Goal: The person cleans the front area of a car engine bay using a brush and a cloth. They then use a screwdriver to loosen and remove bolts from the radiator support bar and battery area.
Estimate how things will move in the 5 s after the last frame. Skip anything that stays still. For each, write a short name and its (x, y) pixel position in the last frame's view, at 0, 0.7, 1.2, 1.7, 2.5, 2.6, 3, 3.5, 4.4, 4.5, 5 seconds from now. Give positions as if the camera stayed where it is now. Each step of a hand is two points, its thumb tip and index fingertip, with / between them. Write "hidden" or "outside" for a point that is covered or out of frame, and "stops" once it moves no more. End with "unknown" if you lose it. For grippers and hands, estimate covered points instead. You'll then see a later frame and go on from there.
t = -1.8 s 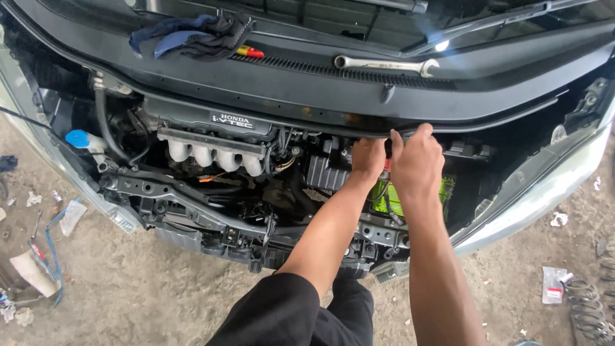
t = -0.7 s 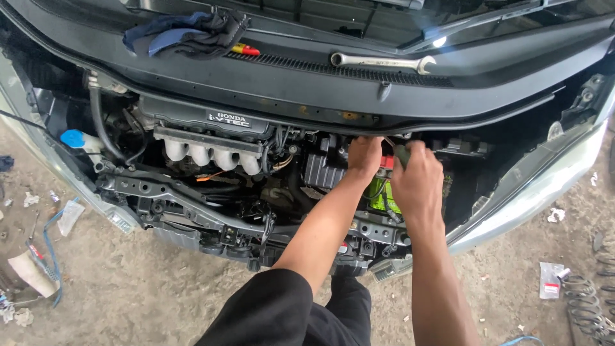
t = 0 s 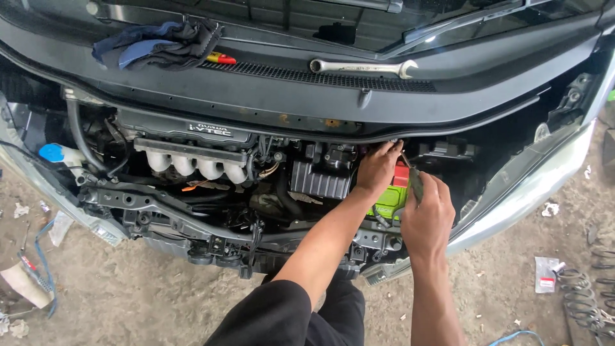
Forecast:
green-handled screwdriver: (414, 177) (417, 160) (419, 154) (427, 157) (433, 180) (448, 186) (601, 226) outside outside outside outside
left hand: (394, 156)/(402, 144) (401, 152)/(404, 142) (403, 147)/(404, 139) (399, 145)/(400, 143) (405, 143)/(403, 137) (420, 150)/(417, 141) (545, 178)/(551, 163) outside/(606, 93) (614, 102)/(610, 95) (613, 101)/(609, 96) outside
right hand: (413, 188)/(423, 174) (426, 156)/(436, 159) (412, 154)/(428, 151) (422, 160)/(442, 158) (424, 182)/(441, 183) (446, 197)/(458, 193) (605, 243)/outside outside outside outside outside

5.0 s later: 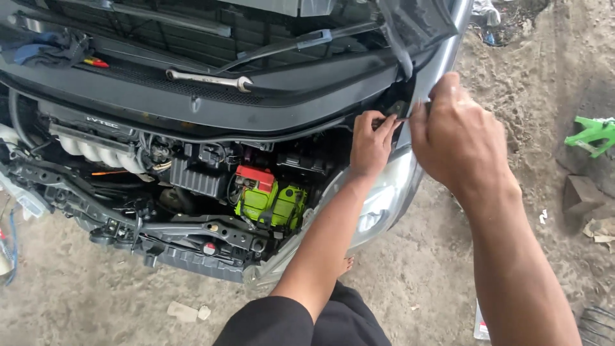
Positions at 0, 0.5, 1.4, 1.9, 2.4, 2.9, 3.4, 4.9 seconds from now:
green-handled screwdriver: (415, 115) (423, 111) (441, 108) (437, 106) (426, 101) (421, 101) (427, 96) (434, 119)
left hand: (398, 124)/(396, 114) (398, 125)/(398, 115) (404, 115)/(401, 107) (399, 114)/(400, 105) stops
right hand: (418, 102)/(433, 104) (433, 96)/(442, 98) (439, 105)/(459, 98) (451, 84)/(463, 100) (424, 98)/(439, 83) (421, 78)/(442, 89) (423, 95)/(432, 83) (442, 95)/(474, 147)

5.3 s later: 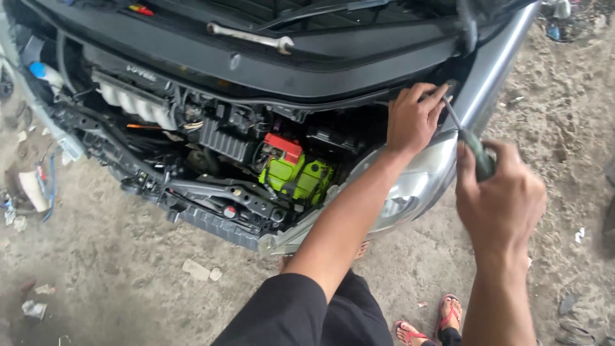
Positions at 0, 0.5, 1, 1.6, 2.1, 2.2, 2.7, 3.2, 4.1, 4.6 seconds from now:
green-handled screwdriver: (467, 137) (306, 187) (251, 169) (250, 154) (255, 146) (255, 144) (253, 144) (245, 145) (248, 151) (242, 154)
left hand: (442, 103)/(447, 86) (302, 175)/(299, 167) (268, 154)/(265, 148) (272, 154)/(271, 150) (271, 150)/(267, 145) (271, 151)/(267, 145) (267, 150)/(266, 147) (267, 152)/(267, 150) stops
right hand: (462, 145)/(482, 147) (307, 197)/(315, 181) (255, 177)/(258, 163) (242, 154)/(260, 154) (254, 134)/(274, 138) (253, 128)/(276, 139) (247, 140)/(266, 136) (239, 146)/(257, 142) (246, 144)/(264, 147) (236, 156)/(251, 147)

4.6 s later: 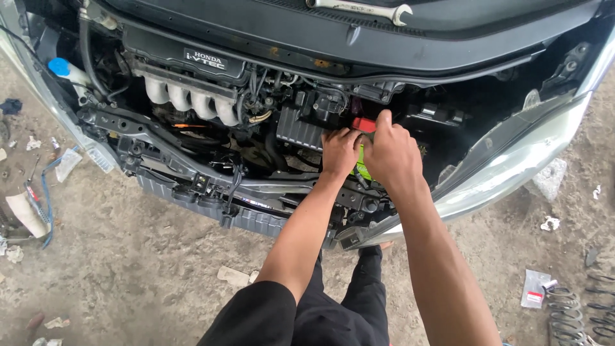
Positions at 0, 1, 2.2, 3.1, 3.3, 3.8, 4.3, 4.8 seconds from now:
green-handled screwdriver: (369, 138) (375, 214) (367, 205) (364, 204) (368, 207) (371, 206) (373, 200) (372, 187)
left hand: (359, 140)/(359, 136) (353, 200)/(352, 198) (352, 200)/(353, 197) (353, 201)/(354, 196) (353, 200)/(353, 196) (352, 200)/(353, 195) (358, 190)/(356, 187) (362, 190)/(355, 191)
right hand: (363, 141)/(381, 129) (370, 221)/(378, 213) (362, 197)/(377, 204) (359, 204)/(371, 205) (362, 210)/(377, 204) (365, 201)/(381, 206) (371, 206)/(381, 205) (368, 192)/(378, 187)

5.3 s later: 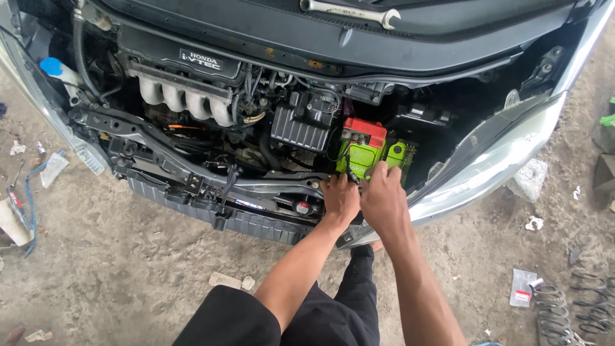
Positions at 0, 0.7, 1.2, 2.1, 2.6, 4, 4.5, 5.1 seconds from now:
green-handled screwdriver: (364, 186) (359, 193) (358, 182) (357, 184) (357, 183) (368, 238) stops
left hand: (355, 188)/(350, 199) (354, 189)/(349, 195) (349, 196)/(348, 197) (347, 198)/(348, 199) (354, 186)/(350, 186) (355, 232)/(356, 214) (353, 233)/(358, 216) (361, 231)/(357, 215)
right hand: (363, 180)/(375, 177) (360, 195)/(371, 186) (356, 180)/(376, 178) (359, 181)/(376, 174) (356, 178)/(373, 177) (366, 249)/(373, 237) (366, 246)/(373, 235) (365, 232)/(373, 243)

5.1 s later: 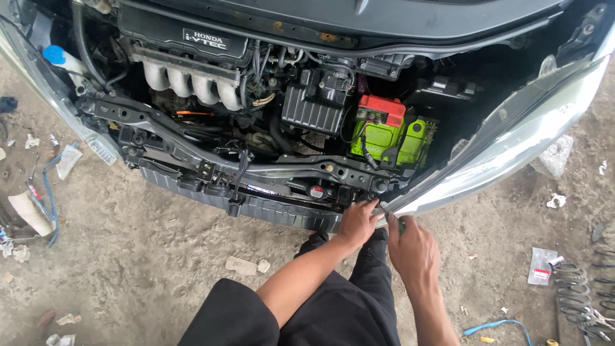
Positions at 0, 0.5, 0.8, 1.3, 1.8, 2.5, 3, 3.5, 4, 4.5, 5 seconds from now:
green-handled screwdriver: (392, 218) (397, 212) (397, 212) (396, 213) (396, 227) (375, 247) (349, 232) (347, 230) (350, 231) (348, 232) (343, 232)
left hand: (383, 215)/(377, 198) (377, 204)/(376, 206) (379, 205)/(377, 206) (382, 207)/(377, 208) (378, 208)/(378, 202) (373, 214)/(376, 208) (356, 200)/(356, 197) (358, 197)/(356, 194) (360, 194)/(353, 191) (360, 194)/(356, 191) (351, 199)/(348, 194)
right hand: (390, 216)/(398, 227) (389, 212)/(414, 210) (386, 213)/(404, 214) (391, 216)/(403, 214) (389, 227)/(408, 236) (367, 265)/(373, 271) (342, 248)/(335, 254) (336, 246)/(344, 244) (358, 248)/(342, 249) (348, 244)/(340, 245) (350, 246)/(337, 248)

